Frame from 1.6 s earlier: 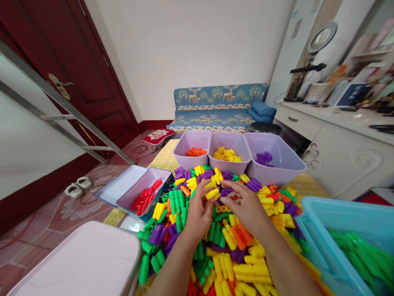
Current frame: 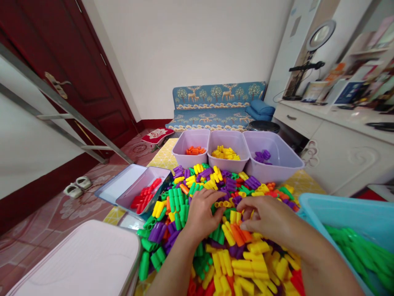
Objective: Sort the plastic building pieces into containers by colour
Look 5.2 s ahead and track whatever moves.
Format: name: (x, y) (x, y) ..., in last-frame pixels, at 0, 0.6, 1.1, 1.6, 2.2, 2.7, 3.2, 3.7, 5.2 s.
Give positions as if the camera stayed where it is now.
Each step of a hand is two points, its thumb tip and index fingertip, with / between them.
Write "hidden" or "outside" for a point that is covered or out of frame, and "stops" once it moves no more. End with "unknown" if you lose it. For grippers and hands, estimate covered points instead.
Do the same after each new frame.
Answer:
orange building piece: (239, 234) (223, 197) (223, 189) (215, 186) hidden hidden hidden hidden hidden
yellow building piece: hidden hidden hidden (222, 202) (222, 202) (220, 200) (222, 200) (230, 178) hidden
left hand: (224, 208)/(228, 196) (213, 193)/(221, 191) (208, 190)/(216, 188) (197, 187)/(206, 190) (212, 196)/(213, 180) (212, 194)/(214, 188) (208, 190)/(209, 199) (204, 189)/(209, 199) (220, 204)/(227, 196)
right hand: (245, 223)/(239, 215) (226, 197)/(223, 192) (226, 190)/(223, 184) (220, 184)/(214, 184) (233, 193)/(229, 184) (223, 200)/(218, 191) (224, 197)/(222, 190) (237, 188)/(236, 172) (268, 173)/(274, 160)

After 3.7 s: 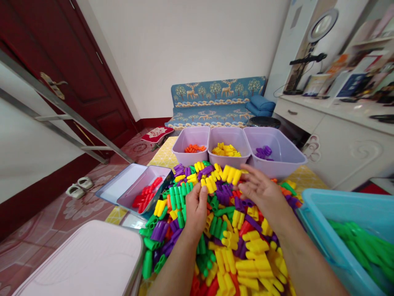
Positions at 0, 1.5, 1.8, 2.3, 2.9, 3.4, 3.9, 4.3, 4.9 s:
green building piece: hidden hidden hidden hidden hidden hidden (227, 196) (241, 177) hidden
left hand: (206, 186)/(210, 197) (222, 201)/(229, 194) (210, 189)/(210, 183) (208, 188)/(210, 180) (206, 188)/(210, 183) (205, 188)/(210, 183) (208, 188)/(212, 183) (220, 194)/(219, 185) (215, 191)/(219, 187)
right hand: (239, 185)/(238, 169) (271, 169)/(277, 155) (248, 183)/(245, 176) (244, 190)/(246, 181) (223, 206)/(218, 199) (215, 241)/(211, 202) (223, 199)/(218, 194) (240, 180)/(238, 174) (261, 176)/(262, 170)

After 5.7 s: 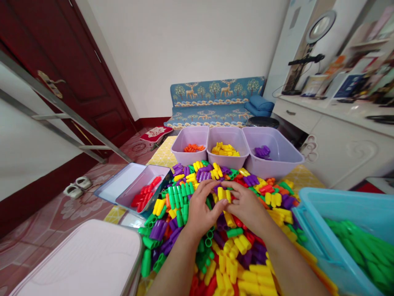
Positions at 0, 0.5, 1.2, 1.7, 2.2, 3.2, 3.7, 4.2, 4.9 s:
yellow building piece: (224, 195) (234, 196) hidden hidden hidden hidden hidden hidden hidden
left hand: (226, 199)/(222, 183) (213, 191)/(218, 183) (209, 191)/(213, 180) (211, 191)/(216, 183) (215, 192)/(217, 187) (218, 195)/(222, 192) (209, 197)/(221, 187) (216, 198)/(216, 180) (213, 191)/(216, 182)
right hand: (224, 203)/(218, 184) (231, 201)/(230, 189) (245, 177)/(246, 167) (223, 196)/(219, 179) (228, 199)/(223, 194) (237, 197)/(236, 184) (226, 201)/(227, 193) (233, 197)/(234, 198) (231, 184)/(230, 173)

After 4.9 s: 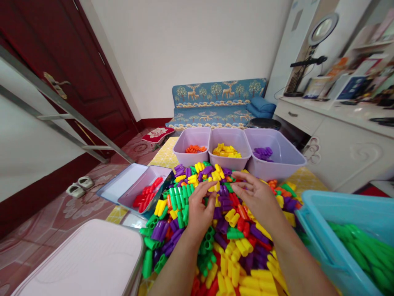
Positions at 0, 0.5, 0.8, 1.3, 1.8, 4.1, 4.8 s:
purple building piece: hidden hidden hidden (225, 200) (222, 192) hidden hidden
left hand: (215, 192)/(218, 183) (210, 191)/(211, 182) (206, 191)/(199, 179) (216, 193)/(220, 190) (222, 197)/(223, 187) (214, 200)/(222, 185) (225, 199)/(224, 185)
right hand: (233, 185)/(232, 175) (235, 187)/(232, 180) (232, 193)/(229, 185) (225, 207)/(221, 196) (224, 198)/(221, 186) unknown

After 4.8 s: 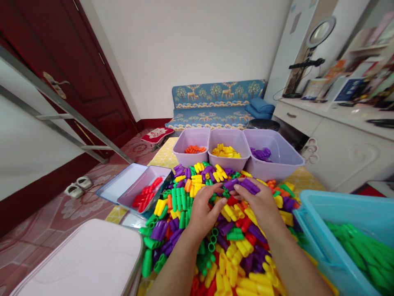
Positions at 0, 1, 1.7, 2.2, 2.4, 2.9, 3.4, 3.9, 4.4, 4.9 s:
purple building piece: (231, 185) (227, 194) hidden hidden hidden hidden hidden hidden hidden hidden
yellow building piece: (230, 212) (230, 212) (230, 212) (226, 188) (229, 198) hidden hidden hidden hidden hidden
yellow building piece: hidden hidden hidden (220, 174) (220, 174) (220, 174) (217, 174) (228, 185) (230, 191) (229, 207)
left hand: (224, 199)/(223, 185) (216, 193)/(219, 192) (214, 191)/(219, 192) (219, 194)/(221, 185) (213, 190)/(217, 185) (213, 190)/(218, 186) (213, 190)/(217, 185) (214, 190)/(217, 185) (220, 195)/(223, 192) (209, 190)/(214, 186)
right hand: (233, 185)/(235, 181) (228, 197)/(222, 190) (236, 211)/(229, 195) (228, 192)/(227, 191) (232, 198)/(230, 195) (243, 179)/(243, 168) (222, 181)/(212, 170) (224, 190)/(220, 183) (224, 192)/(223, 190) (229, 211)/(222, 205)

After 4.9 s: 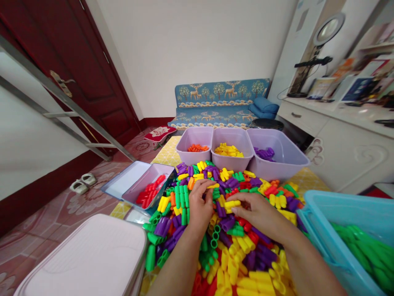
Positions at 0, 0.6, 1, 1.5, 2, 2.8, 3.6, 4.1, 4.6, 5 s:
purple building piece: hidden hidden (226, 188) (228, 191) (226, 190) (233, 202) hidden hidden hidden hidden
green building piece: hidden hidden hidden hidden hidden (239, 177) (237, 180) (251, 162) hidden hidden
left hand: (212, 188)/(218, 184) (214, 187)/(216, 182) (217, 191)/(220, 182) (224, 194)/(225, 186) (221, 193)/(225, 188) (222, 192)/(227, 189) stops
right hand: (232, 209)/(225, 204) (237, 177)/(236, 166) (230, 193)/(226, 183) (228, 197)/(225, 183) (229, 195)/(227, 189) (236, 199)/(233, 195) (235, 187)/(234, 182) (248, 174)/(253, 162) (310, 175)/(355, 152) (235, 190)/(238, 180)

